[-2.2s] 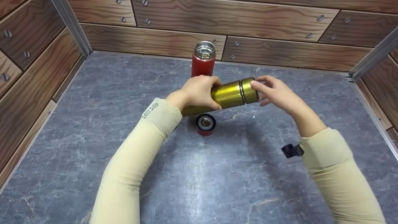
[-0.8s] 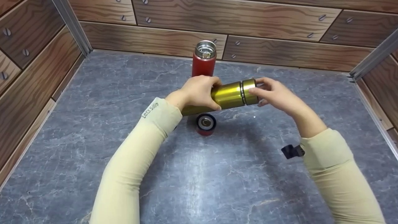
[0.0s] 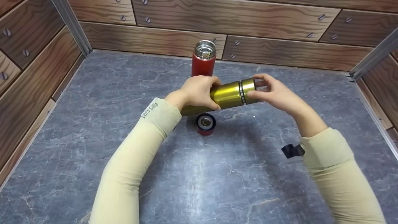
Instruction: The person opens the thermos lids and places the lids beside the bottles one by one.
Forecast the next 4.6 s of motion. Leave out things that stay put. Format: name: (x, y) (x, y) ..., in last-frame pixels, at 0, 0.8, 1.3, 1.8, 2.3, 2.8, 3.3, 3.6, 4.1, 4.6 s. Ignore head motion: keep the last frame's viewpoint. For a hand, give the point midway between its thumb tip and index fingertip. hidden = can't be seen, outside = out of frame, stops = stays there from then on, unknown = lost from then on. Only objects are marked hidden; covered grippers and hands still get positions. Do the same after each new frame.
gold thermos lid: (250, 91) (251, 91) (252, 91) (256, 90) (266, 92) (266, 98) (259, 106) (254, 112) (246, 119) (244, 122)
right hand: (254, 88) (255, 88) (255, 89) (260, 89) (267, 95) (270, 101) (262, 110) (259, 116) (250, 122) (250, 125)

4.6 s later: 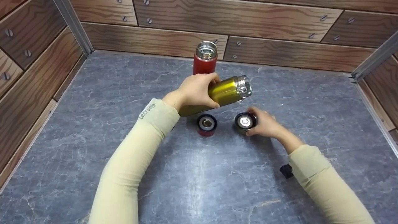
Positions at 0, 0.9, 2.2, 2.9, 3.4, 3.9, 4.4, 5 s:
gold thermos bottle: (215, 96) (216, 95) (239, 71) (249, 70) (246, 72) (249, 77) stops
left hand: (225, 99) (225, 98) (246, 74) (256, 71) (253, 72) (256, 78) (252, 79) (250, 81)
right hand: (251, 126) (250, 121) (260, 119) (266, 120) stops

